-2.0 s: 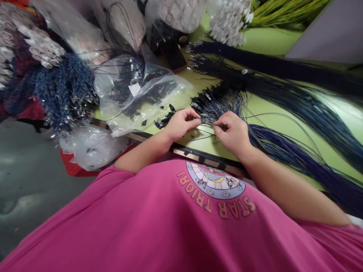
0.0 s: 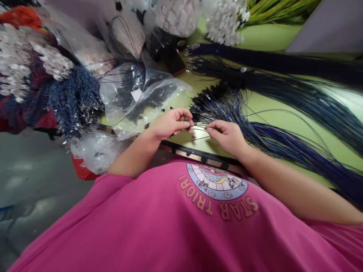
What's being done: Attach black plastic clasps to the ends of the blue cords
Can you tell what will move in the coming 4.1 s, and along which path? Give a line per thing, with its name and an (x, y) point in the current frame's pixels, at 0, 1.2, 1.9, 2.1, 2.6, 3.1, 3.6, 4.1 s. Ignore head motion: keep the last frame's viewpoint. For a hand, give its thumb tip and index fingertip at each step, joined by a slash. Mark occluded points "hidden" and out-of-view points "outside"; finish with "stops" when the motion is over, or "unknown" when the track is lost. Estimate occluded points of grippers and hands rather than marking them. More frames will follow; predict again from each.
single blue cord: (202, 128) (208, 124) (206, 121) hidden hidden hidden hidden hidden
black plastic clasp: (188, 120) (198, 122) (196, 119) hidden hidden hidden hidden hidden
left hand: (191, 126)/(191, 120) (198, 122)/(189, 119) (192, 133)/(184, 130) (188, 141)/(185, 138) (187, 142)/(187, 138) (188, 143)/(186, 140) (197, 129)/(196, 124) (199, 126)/(195, 120)

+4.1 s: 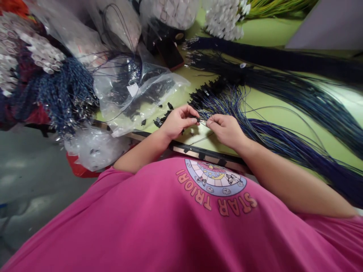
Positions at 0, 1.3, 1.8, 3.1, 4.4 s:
single blue cord: (205, 121) (196, 124) (198, 122) (200, 127) (200, 129)
black plastic clasp: (198, 119) (201, 123) (200, 121) (191, 124) (192, 129)
left hand: (197, 122)/(193, 116) (204, 128)/(198, 123) (199, 123)/(195, 121) (185, 121)/(187, 115) (192, 133)/(192, 130)
right hand: (207, 123)/(208, 129) (206, 125)/(209, 132) (209, 123)/(209, 127) (204, 129)/(200, 131) (206, 132)/(202, 134)

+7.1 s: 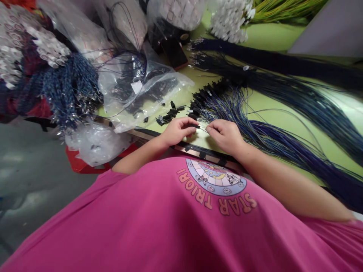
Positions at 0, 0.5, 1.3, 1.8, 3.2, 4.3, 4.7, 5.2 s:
bundle of blue cords with black clasps: (264, 134) (264, 134) (264, 134) (270, 136) (271, 129) (269, 135) (271, 134) (310, 159)
roll of black tape: (185, 38) (185, 38) (185, 38) (185, 38) (185, 38) (185, 38) (186, 37) (231, 76)
left hand: (196, 130)/(198, 126) (199, 134)/(200, 131) (197, 127)/(195, 123) (194, 119)/(192, 115) (182, 100)/(184, 94) (176, 57)/(173, 55) (181, 57)/(182, 51) (244, 49)/(228, 53)
right hand: (207, 128)/(206, 134) (204, 131)/(201, 135) (206, 127)/(204, 127) (238, 137)/(247, 108) (256, 127)/(250, 116) (254, 138)/(240, 129) (253, 137)/(239, 128) (259, 124)/(254, 115)

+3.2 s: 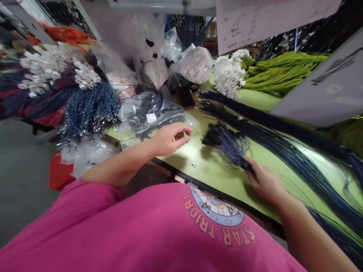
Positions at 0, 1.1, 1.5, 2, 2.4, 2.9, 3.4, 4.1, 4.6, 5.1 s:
bundle of blue cords with black clasps: (261, 175) (260, 180) (261, 180) (293, 215) stops
roll of black tape: (194, 88) (194, 88) (195, 87) (229, 128) (256, 189) (252, 184) (251, 198) (241, 197) (234, 187) (239, 188)
left hand: (189, 140)/(191, 134) (186, 99)/(183, 98) (189, 100)/(190, 96) (239, 118)/(228, 115) (266, 184)/(257, 173) (249, 177)/(246, 178) (250, 185)/(239, 190) (235, 192)/(233, 191) (228, 180)/(224, 184) (237, 190)/(229, 185)
right hand: (248, 170)/(243, 158) (247, 180)/(235, 168) (246, 178)/(234, 167) (251, 169)/(246, 160) (279, 194)/(264, 187) (253, 198)/(258, 202) (273, 203)/(262, 201) (248, 187)/(243, 193) (245, 193)/(240, 185) (238, 193)/(234, 186)

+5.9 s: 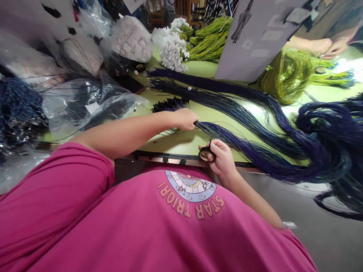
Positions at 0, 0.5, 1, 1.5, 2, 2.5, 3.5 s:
bundle of blue cords with black clasps: (221, 134) (228, 116) (223, 105) (222, 117) (215, 117) (208, 119) (208, 119)
roll of black tape: (206, 156) (220, 123) (239, 113) (198, 127) (191, 121) (185, 115) (186, 117)
left hand: (192, 126)/(193, 126) (200, 129)/(204, 113) (207, 121)/(205, 120) (198, 123)/(195, 124) (193, 121)/(191, 131) (187, 126)/(190, 120) (188, 120)/(194, 121)
right hand: (209, 141)/(210, 146) (235, 108)/(227, 114) (260, 90)/(239, 98) (193, 123)/(194, 131) (189, 132)/(187, 134) (188, 131)/(186, 123) (188, 125)/(185, 122)

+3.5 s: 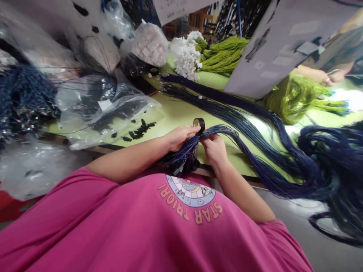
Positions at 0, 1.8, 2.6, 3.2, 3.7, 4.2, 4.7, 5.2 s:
bundle of blue cords with black clasps: (224, 131) (254, 140) (250, 125) (305, 194) outside outside outside outside
roll of black tape: (199, 125) (214, 160) (211, 145) (205, 152) stops
left hand: (201, 128)/(205, 129) (230, 138)/(221, 134) (226, 116)/(229, 112) (300, 165)/(319, 159) (209, 166)/(224, 159) (201, 160)/(209, 159) stops
right hand: (201, 133)/(197, 130) (224, 169)/(222, 180) (217, 158)/(215, 148) (283, 206)/(279, 191) unknown

